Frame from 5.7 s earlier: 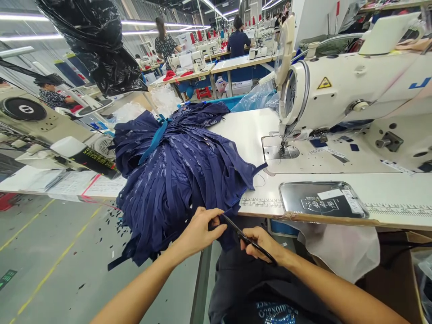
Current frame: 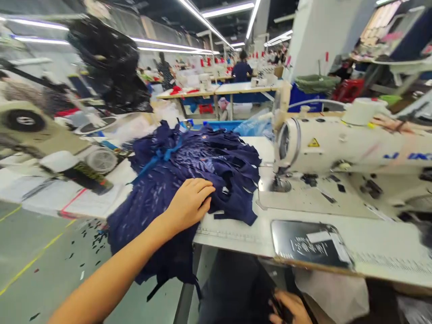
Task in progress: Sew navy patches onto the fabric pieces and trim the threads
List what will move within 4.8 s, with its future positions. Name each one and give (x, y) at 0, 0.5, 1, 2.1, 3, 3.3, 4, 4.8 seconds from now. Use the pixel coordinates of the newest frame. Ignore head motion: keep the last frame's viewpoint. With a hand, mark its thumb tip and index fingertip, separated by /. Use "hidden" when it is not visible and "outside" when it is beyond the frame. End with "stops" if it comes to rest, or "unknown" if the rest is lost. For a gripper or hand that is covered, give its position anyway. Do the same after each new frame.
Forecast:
tied bundle of navy fabric pieces: (184, 187) (198, 180) (201, 185) (197, 186) stops
black scissors: (280, 310) (270, 300) (251, 288) (239, 285) (237, 272) (236, 272) (236, 264) (236, 259)
left hand: (210, 198)/(217, 192) (237, 212)/(238, 215) (215, 226)/(217, 226) (215, 234)/(223, 234) (222, 230)/(223, 232) (222, 227)/(223, 231) (223, 225)/(222, 230) (214, 223)/(215, 225)
right hand: (268, 314)/(269, 307) (254, 301)/(259, 303) (263, 305)/(239, 310) (240, 298)/(228, 296) (235, 280)/(229, 287) (231, 278)/(229, 284) (231, 266)/(228, 279) (238, 265)/(227, 276)

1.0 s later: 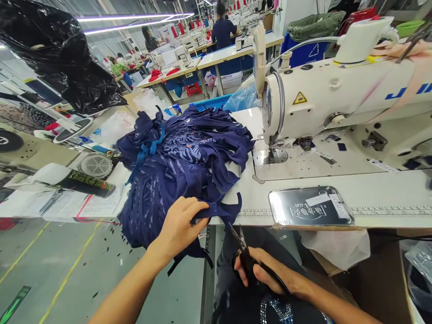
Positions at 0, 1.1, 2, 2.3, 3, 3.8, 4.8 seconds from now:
tied bundle of navy fabric pieces: (184, 173) (180, 175) (179, 174) (178, 174) (179, 174) (178, 174) (172, 179)
black scissors: (246, 257) (237, 256) (235, 245) (235, 245) (233, 239) (231, 234) (229, 249)
left hand: (205, 210)/(208, 209) (207, 216)/(215, 216) (215, 212)/(216, 213) (215, 209)/(217, 212) (216, 206)/(216, 211) (205, 207)/(206, 208) (197, 222)/(206, 221)
right hand: (256, 271)/(238, 276) (236, 268)/(230, 265) (232, 252)/(230, 257) (229, 251)/(231, 255) (228, 242)/(229, 251) (232, 240)/(226, 250) (226, 261)/(230, 267)

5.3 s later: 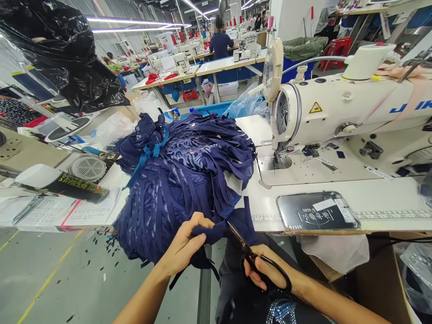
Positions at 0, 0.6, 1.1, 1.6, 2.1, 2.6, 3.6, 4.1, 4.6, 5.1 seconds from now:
tied bundle of navy fabric pieces: (184, 182) (183, 182) (181, 184) (176, 191) (176, 198) (176, 189) (181, 184) stops
black scissors: (250, 254) (248, 244) (266, 255) (264, 292) (231, 304) (237, 282) (241, 272) (240, 269) (237, 259) (239, 253)
left hand: (205, 232)/(211, 234) (220, 234)/(225, 220) (231, 196)/(237, 186) outside (180, 308)/outside (189, 294)/(184, 317) (200, 273)/(194, 289) (202, 278)/(204, 278) (207, 236)/(209, 234) (218, 244)/(212, 241)
right hand: (255, 259)/(246, 276) (248, 252)/(249, 261) (270, 265)/(256, 268) (267, 312)/(255, 296) outside/(230, 320) (240, 299)/(232, 296) (243, 282)/(239, 289) (235, 288)/(239, 283) (232, 277)/(235, 271) (243, 263)/(237, 267)

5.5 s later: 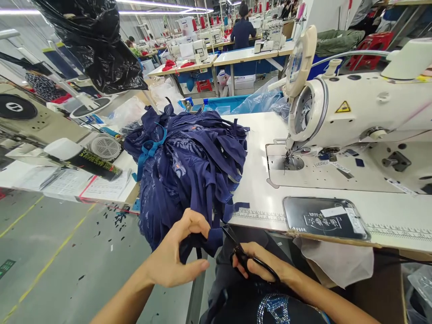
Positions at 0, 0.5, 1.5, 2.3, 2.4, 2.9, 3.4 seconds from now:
tied bundle of navy fabric pieces: (186, 173) (186, 177) (184, 175) (186, 171) (186, 170) (192, 169) (194, 166)
black scissors: (242, 255) (242, 252) (235, 247) (236, 237) (239, 241) (235, 250) (239, 237)
left hand: (208, 264)/(209, 235) (221, 241)/(225, 235) (196, 244)/(200, 231) (208, 217)/(206, 222) (205, 224)/(202, 233) (201, 244)/(213, 231) (211, 217)/(212, 220)
right hand: (252, 265)/(237, 269) (247, 268)/(241, 266) (242, 256)/(231, 262) (240, 250)/(232, 250) (244, 257)/(235, 256) (245, 265)/(225, 266) (247, 248)/(235, 255)

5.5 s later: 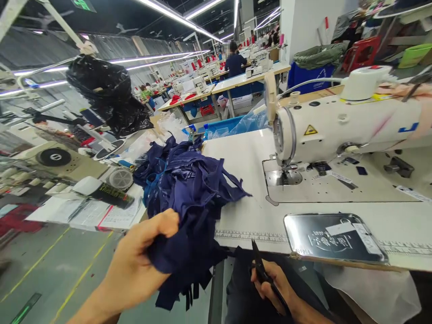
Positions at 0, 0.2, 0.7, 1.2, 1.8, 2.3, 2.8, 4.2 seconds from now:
tied bundle of navy fabric pieces: hidden (179, 209) (178, 208) (181, 206) (180, 204) (181, 203) stops
black scissors: (262, 272) (254, 282) (215, 291) (216, 286) (213, 280) (213, 282) (250, 278) (241, 266)
right hand: (265, 289)/(255, 288) (255, 301)/(250, 299) (216, 311)/(214, 315) (213, 305)/(217, 304) (212, 295)/(216, 297) (212, 290)/(214, 305) (251, 295)/(247, 295) (241, 274)/(234, 280)

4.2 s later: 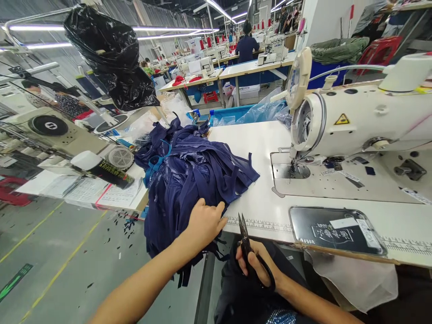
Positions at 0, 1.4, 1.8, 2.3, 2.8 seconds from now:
black scissors: (248, 249) (235, 253) (235, 256) (243, 263) (248, 250)
left hand: (224, 214)/(222, 212) (204, 233)/(216, 214) (204, 232)/(215, 212) (215, 226)/(212, 230) (217, 219)/(219, 223)
right hand: (250, 257)/(238, 262) (236, 262)/(229, 262) (232, 269)/(228, 267) (244, 276)/(238, 274) (252, 260)/(243, 263)

